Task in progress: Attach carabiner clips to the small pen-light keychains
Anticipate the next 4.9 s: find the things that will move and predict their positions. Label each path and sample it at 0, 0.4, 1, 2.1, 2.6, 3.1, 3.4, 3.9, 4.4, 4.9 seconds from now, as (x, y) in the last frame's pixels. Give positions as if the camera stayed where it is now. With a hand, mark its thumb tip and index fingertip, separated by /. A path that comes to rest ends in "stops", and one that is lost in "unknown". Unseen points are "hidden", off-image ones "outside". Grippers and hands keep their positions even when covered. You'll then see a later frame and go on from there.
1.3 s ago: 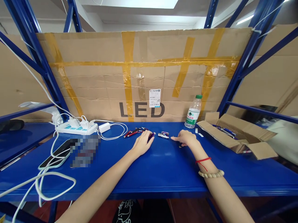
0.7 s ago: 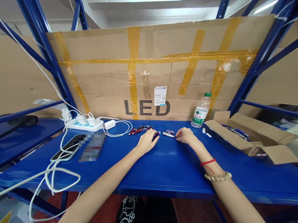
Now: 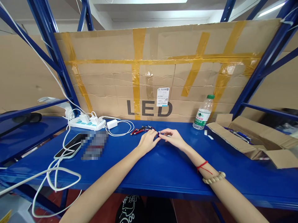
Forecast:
blue pen-light keychain: (158, 134) (173, 131) (175, 133) hidden hidden hidden hidden hidden hidden hidden
purple-blue pen-light keychain: hidden hidden hidden hidden (152, 134) (156, 136) (156, 136) (156, 134) (155, 135) (158, 135)
small red carabiner clip: hidden hidden hidden (168, 136) (165, 137) (164, 139) (162, 139) (162, 139) (161, 137) (165, 137)
left hand: (160, 137)/(159, 137) (158, 136)/(159, 136) (157, 136)/(158, 137) (146, 133)/(145, 131) (152, 134)/(150, 134) (157, 134)/(157, 134) (157, 133)/(158, 134) (157, 133)/(158, 133) (159, 133)/(157, 135) (155, 133)/(154, 136)
right hand: (159, 135)/(159, 133) (170, 130)/(170, 129) (176, 132)/(172, 132) (169, 138)/(164, 137) (163, 139)/(160, 136) (159, 140)/(157, 139) (158, 140)/(157, 140) (157, 140)/(157, 141) (160, 133)/(161, 140) (158, 138)/(155, 134)

